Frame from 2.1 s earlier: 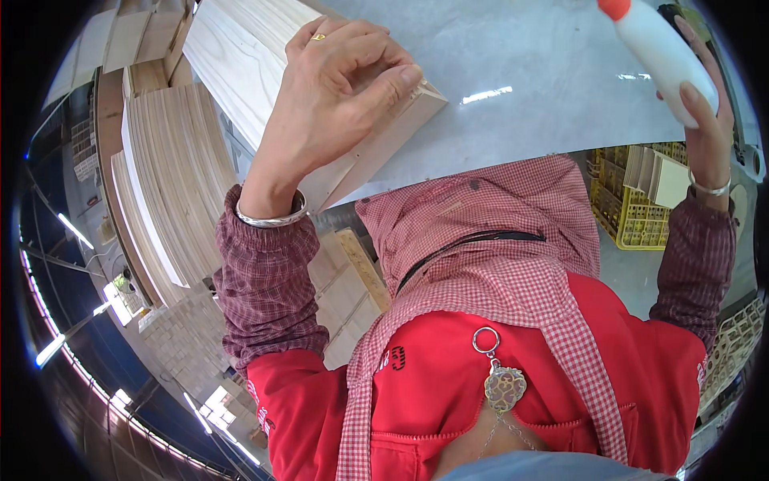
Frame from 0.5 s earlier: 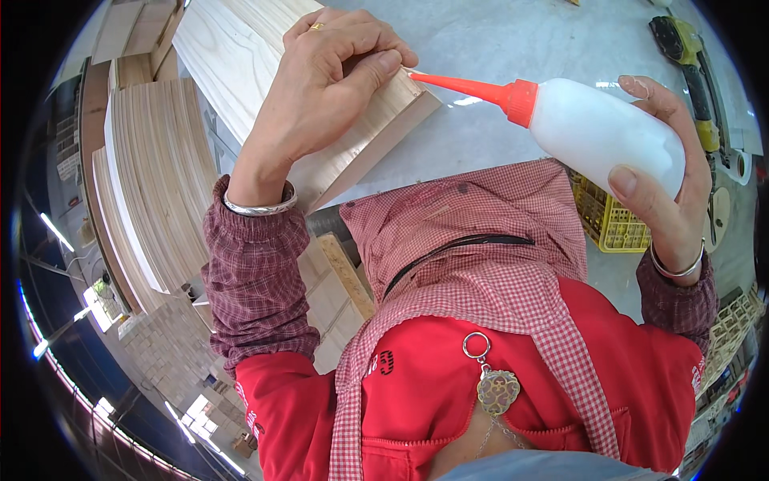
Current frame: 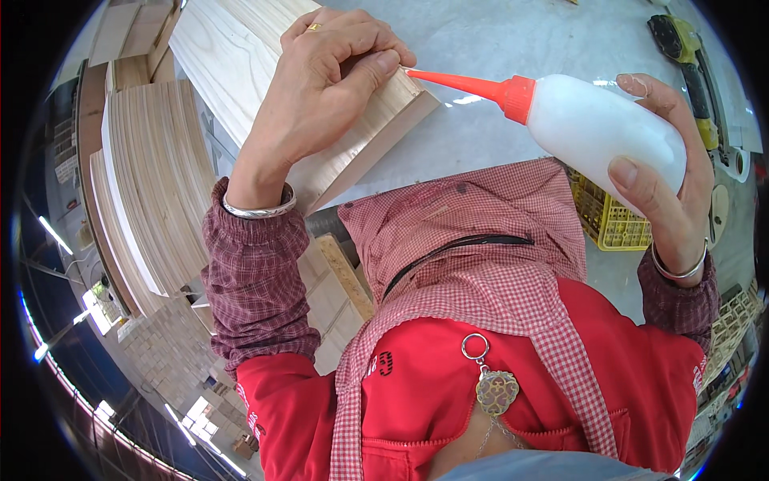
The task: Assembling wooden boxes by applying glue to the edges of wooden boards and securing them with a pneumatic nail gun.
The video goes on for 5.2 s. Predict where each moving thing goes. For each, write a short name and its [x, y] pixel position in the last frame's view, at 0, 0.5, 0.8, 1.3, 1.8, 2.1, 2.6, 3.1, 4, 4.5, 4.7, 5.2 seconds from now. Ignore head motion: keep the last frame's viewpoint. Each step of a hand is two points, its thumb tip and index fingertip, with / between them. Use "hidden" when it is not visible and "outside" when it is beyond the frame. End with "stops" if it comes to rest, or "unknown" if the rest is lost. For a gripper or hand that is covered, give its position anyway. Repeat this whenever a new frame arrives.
open rectangular wooden box frame: [286, 90] [286, 89] [286, 89] [286, 88] [287, 88] [289, 87] [291, 86] [294, 83] [287, 85] [281, 71] [288, 56] [333, 12]
white glue bottle with red nozzle: [595, 130] [594, 130] [595, 129] [598, 128] [604, 133] [609, 141] [654, 107] [654, 86] [615, 9] [626, 24] [617, 7] [621, 8]
right hand: [617, 175]/[617, 79] [618, 166]/[618, 80] [616, 165]/[619, 83] [617, 160]/[618, 87] [625, 163]/[623, 90] [630, 173]/[624, 100] [684, 119]/[664, 88] [679, 100]/[661, 76] [614, 5]/[631, 5] [631, 31]/[645, 22] [621, 17]/[641, 10] [562, 29]/[552, 10]

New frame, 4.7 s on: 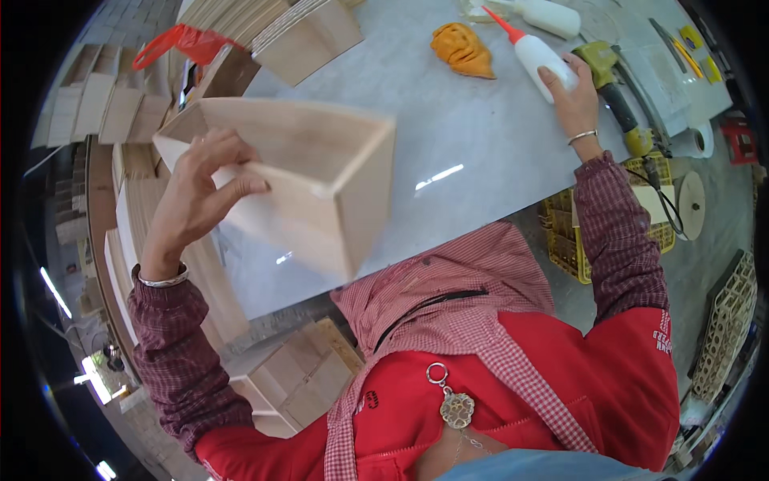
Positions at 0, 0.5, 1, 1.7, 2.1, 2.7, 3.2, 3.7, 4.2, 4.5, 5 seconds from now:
open rectangular wooden box frame: [282, 178] [310, 135] [319, 135] [323, 143] [325, 154] [320, 156] [324, 168] [322, 174] stops
white glue bottle with red nozzle: [542, 64] [544, 64] [544, 64] [544, 64] [544, 64] [544, 64] [544, 64] [540, 58] outside [228, 98] [211, 197]
left hand: [274, 182]/[262, 168] [356, 171]/[343, 171] [335, 187]/[321, 182] [336, 192]/[320, 192] [340, 199]/[328, 200] [334, 211]/[325, 209] [346, 208]/[338, 200] [327, 229]/[300, 208] [227, 301]/[221, 297] [243, 277]/[249, 277] [246, 277]/[256, 282]
right hand: [547, 72]/[565, 55] [483, 121]/[473, 106] [456, 142]/[450, 127] [468, 125]/[461, 109] [459, 134]/[461, 112] [480, 91]/[483, 88] [495, 60]/[493, 50] [542, 81]/[549, 51] unknown

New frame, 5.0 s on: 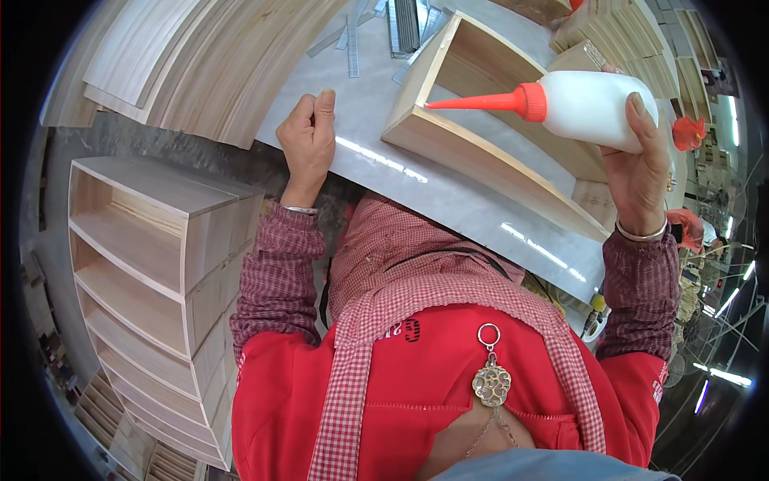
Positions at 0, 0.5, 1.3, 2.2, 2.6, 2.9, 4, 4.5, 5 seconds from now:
white glue bottle with red nozzle: [586, 108] [584, 109] [598, 71] [616, 77] [640, 123] [654, 161] [663, 233] [659, 255] [646, 291]
left hand: [328, 98]/[324, 113] [315, 100]/[320, 89] [318, 103]/[320, 90] [312, 106]/[316, 87] [311, 107]/[315, 89] [305, 102]/[305, 85] [298, 97]/[291, 109] [300, 97]/[294, 106] [306, 89]/[299, 97]
right hand: [630, 99]/[606, 71] [624, 103]/[607, 71] [633, 70]/[621, 49] [646, 68]/[638, 58] [665, 122]/[659, 107] [674, 162]/[671, 145] [674, 238]/[677, 230] [670, 260]/[671, 249] [658, 298]/[661, 283]

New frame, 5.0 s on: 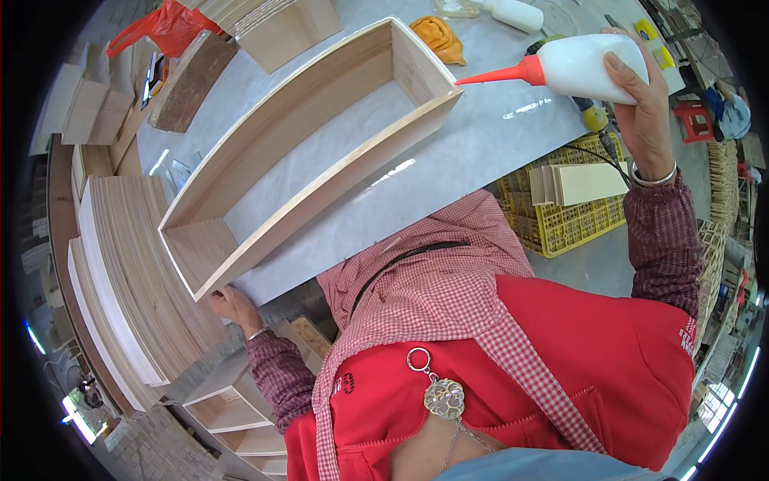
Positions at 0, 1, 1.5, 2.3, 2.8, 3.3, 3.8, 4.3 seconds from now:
white glue bottle with red nozzle: [583, 67] [196, 235] [239, 203] [517, 97] [592, 94] [524, 54] [492, 68] [492, 68]
left hand: [215, 281]/[221, 284] [223, 280]/[213, 273] [223, 280]/[213, 273] [218, 281]/[215, 276] [215, 280]/[217, 278] [219, 282]/[218, 275] [218, 277]/[217, 269] [205, 277]/[205, 273]
right hand: [610, 51]/[597, 26] [178, 225]/[171, 164] [244, 174]/[226, 107] [556, 77]/[550, 27] [616, 90]/[618, 57] [535, 54]/[547, 48] [553, 95]/[555, 88] [584, 228]/[575, 236]

